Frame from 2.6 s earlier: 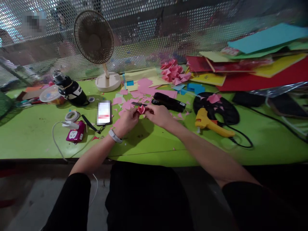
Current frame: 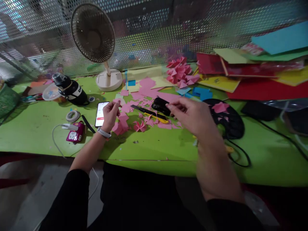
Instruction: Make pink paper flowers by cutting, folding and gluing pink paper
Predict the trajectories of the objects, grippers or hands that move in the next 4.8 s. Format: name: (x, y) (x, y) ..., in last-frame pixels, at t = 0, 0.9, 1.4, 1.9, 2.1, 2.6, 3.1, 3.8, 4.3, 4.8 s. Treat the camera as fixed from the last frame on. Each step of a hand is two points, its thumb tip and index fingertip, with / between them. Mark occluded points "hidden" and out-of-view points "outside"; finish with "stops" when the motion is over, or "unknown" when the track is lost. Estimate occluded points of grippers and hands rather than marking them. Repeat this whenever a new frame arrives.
small pink paper square: hidden hidden hidden hidden (127, 110) (125, 110) (127, 117) (129, 113) (133, 110) (132, 110)
left hand: (120, 101)/(119, 108) (139, 90)/(138, 88) (132, 88)/(132, 88) (129, 98)/(128, 98) (127, 108)/(123, 108) (125, 115)/(122, 110) (127, 125)/(124, 121) (128, 111)/(127, 112) (128, 111)/(129, 110) (131, 116)/(129, 108)
right hand: (167, 106)/(167, 109) (146, 137)/(144, 134) (147, 136)/(145, 133) (147, 137)/(145, 133) (147, 133)/(147, 131) (146, 124)/(147, 125) (156, 113)/(156, 112) (204, 81)/(204, 84) (159, 106)/(161, 109) (135, 115)/(138, 116)

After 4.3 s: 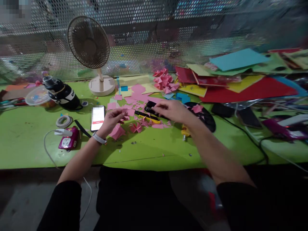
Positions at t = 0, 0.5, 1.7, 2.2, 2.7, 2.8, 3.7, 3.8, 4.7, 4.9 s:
black stapler: (152, 107) (152, 107) (152, 107) (152, 107) (152, 107) (152, 107) (158, 107) (153, 107) (136, 104) (136, 107)
small pink paper square: (130, 112) (130, 113) (124, 115) (124, 114) stops
right hand: (153, 108)/(155, 111) (134, 116)/(136, 118) (145, 111)/(146, 112) (178, 101)/(182, 103) (208, 104)/(209, 103) (210, 106)/(211, 106) (161, 113)/(159, 108) (158, 111)/(155, 108) (142, 106)/(139, 102) (157, 107)/(159, 107)

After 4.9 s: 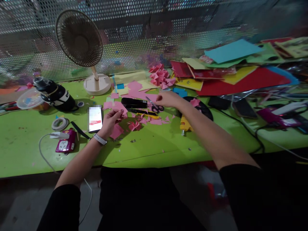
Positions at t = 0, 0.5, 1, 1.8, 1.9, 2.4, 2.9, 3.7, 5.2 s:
black-handled scissors: (154, 106) (154, 104) (139, 115) (137, 123) (137, 123) (138, 123) (139, 123) (138, 123) (137, 124)
left hand: (123, 111)/(121, 114) (126, 115)/(123, 115) (124, 113)/(120, 115) (127, 116)/(123, 116) (127, 117)/(123, 115) (127, 117)/(126, 115) (127, 118)/(125, 117) (127, 118)/(125, 118) (124, 114)/(123, 120)
right hand: (154, 104)/(156, 105) (156, 110)/(162, 111) (140, 121)/(145, 119) (137, 131)/(140, 126) (137, 131)/(140, 126) (137, 131)/(139, 128) (137, 130)/(139, 129) (136, 131)/(140, 129) (135, 131)/(141, 130)

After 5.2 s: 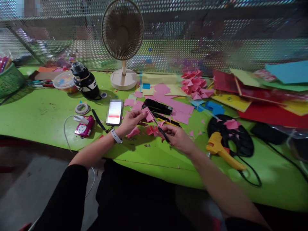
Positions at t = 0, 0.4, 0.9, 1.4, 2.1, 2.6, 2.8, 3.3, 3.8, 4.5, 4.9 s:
black-handled scissors: (159, 128) (160, 128) (159, 128) (160, 130) (182, 110) (184, 116) stops
thin pink paper strip: hidden hidden hidden hidden hidden hidden hidden hidden hidden (160, 131) (166, 124)
left hand: (149, 113)/(144, 120) (149, 114)/(144, 121) (150, 115)/(146, 121) (148, 116)/(150, 110) (143, 113)/(143, 106) (144, 113)/(143, 108) (144, 113)/(143, 108) (146, 117)/(147, 109) (146, 119)/(149, 111) (150, 131)/(149, 131) (156, 129)/(156, 126)
right hand: (155, 135)/(161, 135) (156, 134)/(161, 135) (156, 135)/(160, 135) (154, 134)/(160, 136) (177, 116)/(180, 119) (182, 118)/(187, 119) (184, 117)/(188, 118) (154, 123)/(147, 117) (157, 122)/(153, 120) (163, 137)/(158, 135) (171, 120)/(169, 120)

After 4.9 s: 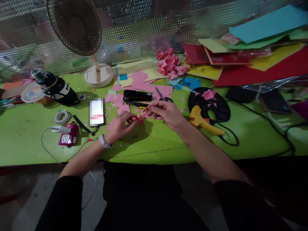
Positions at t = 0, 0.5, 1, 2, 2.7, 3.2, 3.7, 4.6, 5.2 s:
thin pink paper strip: (144, 114) (140, 119) (141, 118) (140, 119) (139, 122) (141, 121) (141, 120) (140, 122) (142, 117)
left hand: (136, 121)/(137, 118) (142, 125)/(141, 126) (140, 123)/(141, 122) (139, 123)/(140, 123) (139, 128)/(139, 128) (139, 126)/(139, 127) (140, 123)/(140, 124) (140, 130)/(140, 130) (140, 123)/(139, 126)
right hand: (147, 109)/(147, 110) (140, 114)/(142, 116) (140, 116)/(142, 117) (142, 119)/(141, 120) (141, 123)/(143, 126) (140, 121)/(142, 124) (140, 120)/(142, 121) (141, 125)/(144, 128) (143, 120)/(145, 123)

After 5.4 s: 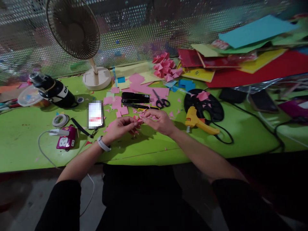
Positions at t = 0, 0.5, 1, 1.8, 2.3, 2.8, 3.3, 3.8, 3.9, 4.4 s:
thin pink paper strip: (140, 118) (121, 100) (131, 106) (129, 104) (129, 104) (128, 104) (134, 107) (134, 108) (134, 109) (135, 116)
thin pink paper strip: hidden hidden hidden hidden hidden (151, 95) (135, 114) (135, 115) (135, 116) hidden
left hand: (139, 124)/(138, 125) (120, 106)/(121, 106) (129, 114)/(130, 113) (127, 112)/(127, 112) (128, 113)/(128, 112) (126, 112)/(127, 111) (132, 116)/(133, 114) (133, 118)/(134, 115) (132, 118)/(134, 116) (134, 119)/(135, 118)
right hand: (141, 120)/(143, 123) (166, 93)/(167, 94) (163, 104)/(165, 103) (178, 88)/(179, 89) (170, 88)/(171, 88) (150, 104)/(150, 102) (134, 116)/(137, 117) (135, 117)/(138, 120) (135, 118)/(137, 121) (135, 121)/(136, 123)

